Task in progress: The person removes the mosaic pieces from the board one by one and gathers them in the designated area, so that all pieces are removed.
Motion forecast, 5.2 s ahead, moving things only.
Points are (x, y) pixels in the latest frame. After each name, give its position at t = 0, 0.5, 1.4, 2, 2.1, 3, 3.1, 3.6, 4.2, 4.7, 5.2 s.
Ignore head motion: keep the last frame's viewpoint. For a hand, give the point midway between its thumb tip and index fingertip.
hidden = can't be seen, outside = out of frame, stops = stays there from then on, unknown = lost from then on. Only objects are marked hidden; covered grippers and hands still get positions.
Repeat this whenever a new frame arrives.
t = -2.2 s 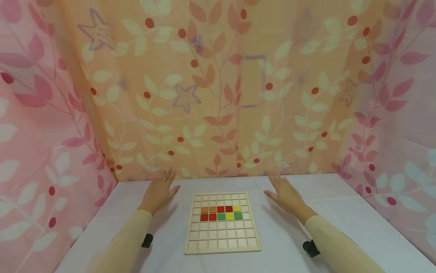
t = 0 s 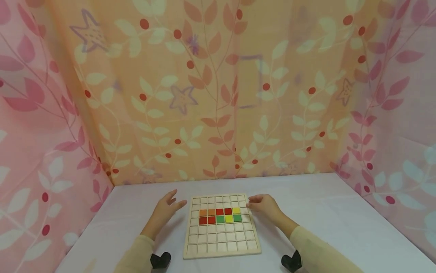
left hand: (180, 196) (183, 202) (187, 218) (187, 222) stops
right hand: (248, 204) (245, 205) (240, 209) (239, 209) (238, 209) (238, 209) (238, 209) (237, 209) (237, 209) (237, 209) (243, 206)

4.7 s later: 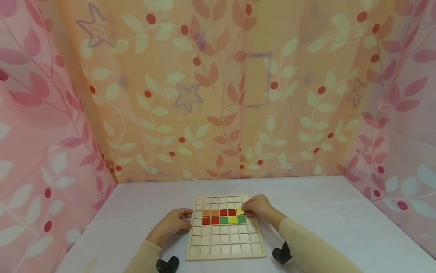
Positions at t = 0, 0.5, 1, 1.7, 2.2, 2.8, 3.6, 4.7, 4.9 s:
yellow square mosaic tile: (240, 212) (246, 208) (256, 208) (264, 209) (268, 208) stops
right hand: (241, 210) (247, 207) (258, 207) (266, 207) (269, 207) (272, 207) (272, 207) (273, 204) (270, 200)

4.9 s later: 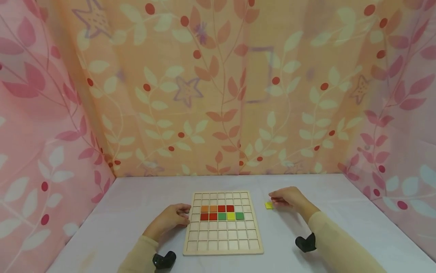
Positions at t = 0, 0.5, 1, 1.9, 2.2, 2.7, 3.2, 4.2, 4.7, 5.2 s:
right hand: (269, 198) (260, 199) (251, 201) (238, 203) (235, 205) (233, 207) stops

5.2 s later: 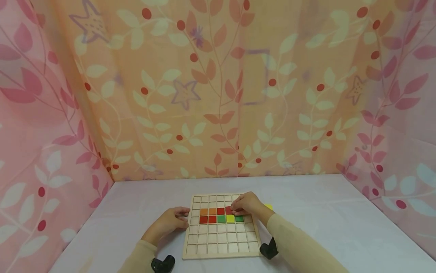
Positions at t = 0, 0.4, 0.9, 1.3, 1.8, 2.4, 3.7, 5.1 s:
red square mosaic tile: (230, 210) (230, 210) (231, 209) (238, 209) (245, 208) (256, 206) (274, 202) (282, 206)
right hand: (230, 209) (231, 208) (233, 207) (238, 206) (246, 206) (256, 204) (275, 201) (283, 204)

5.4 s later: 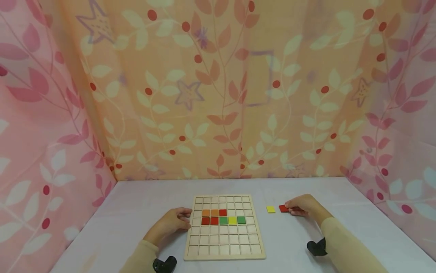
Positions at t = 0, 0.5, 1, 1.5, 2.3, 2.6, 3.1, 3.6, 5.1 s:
right hand: (285, 207) (286, 207) (287, 206) (284, 202) (252, 205) (243, 206) (235, 208) (230, 210) (224, 212)

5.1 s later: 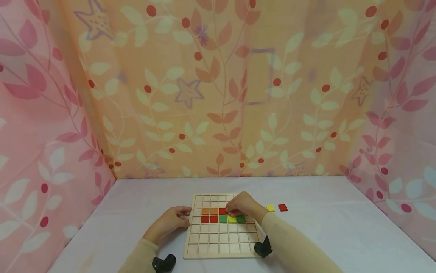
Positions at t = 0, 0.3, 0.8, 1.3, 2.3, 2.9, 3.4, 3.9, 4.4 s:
red square mosaic tile: (222, 211) (223, 211) (223, 210) (223, 210) (231, 209) (239, 206) (246, 208) (253, 209) (263, 209)
right hand: (224, 211) (224, 210) (224, 209) (223, 209) (230, 207) (241, 205) (248, 208) (255, 208) (265, 207)

